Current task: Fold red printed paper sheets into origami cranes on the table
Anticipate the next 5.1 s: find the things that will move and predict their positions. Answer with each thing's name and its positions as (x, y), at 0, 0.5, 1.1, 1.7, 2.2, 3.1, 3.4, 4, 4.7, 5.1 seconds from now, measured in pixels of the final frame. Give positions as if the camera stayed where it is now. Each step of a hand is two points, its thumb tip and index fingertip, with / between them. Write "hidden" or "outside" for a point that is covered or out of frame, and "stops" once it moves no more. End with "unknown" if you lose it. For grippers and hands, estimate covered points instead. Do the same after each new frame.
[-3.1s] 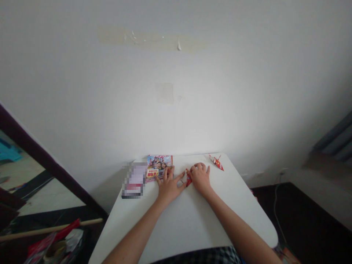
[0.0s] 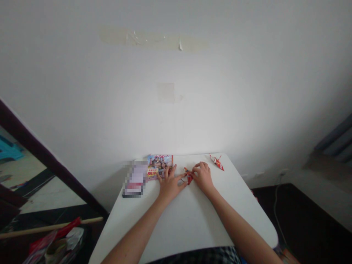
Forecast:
right hand: (191, 174)/(191, 174) (190, 177)/(191, 177) (190, 179)/(190, 179) (189, 183)/(189, 182) (191, 177)/(187, 172) (191, 175)/(190, 176) (191, 175)/(191, 176) (191, 175)/(191, 176) (192, 173)/(192, 169) (193, 173)/(190, 171)

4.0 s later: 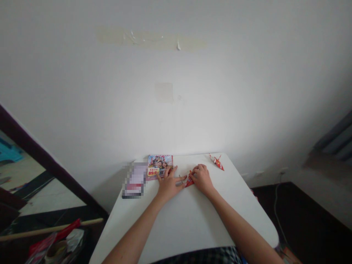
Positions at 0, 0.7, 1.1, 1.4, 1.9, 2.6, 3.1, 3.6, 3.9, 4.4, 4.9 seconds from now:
left hand: (186, 184)/(186, 179) (186, 183)/(186, 176) (187, 183)/(186, 176) (186, 182)/(185, 174) (184, 182)/(185, 175) (180, 180)/(182, 176) stops
right hand: (190, 175)/(191, 176) (192, 173)/(192, 169) (193, 173)/(190, 171) (194, 171)/(191, 170) (190, 175)/(187, 172) (190, 176)/(186, 172) (188, 180)/(186, 178) stops

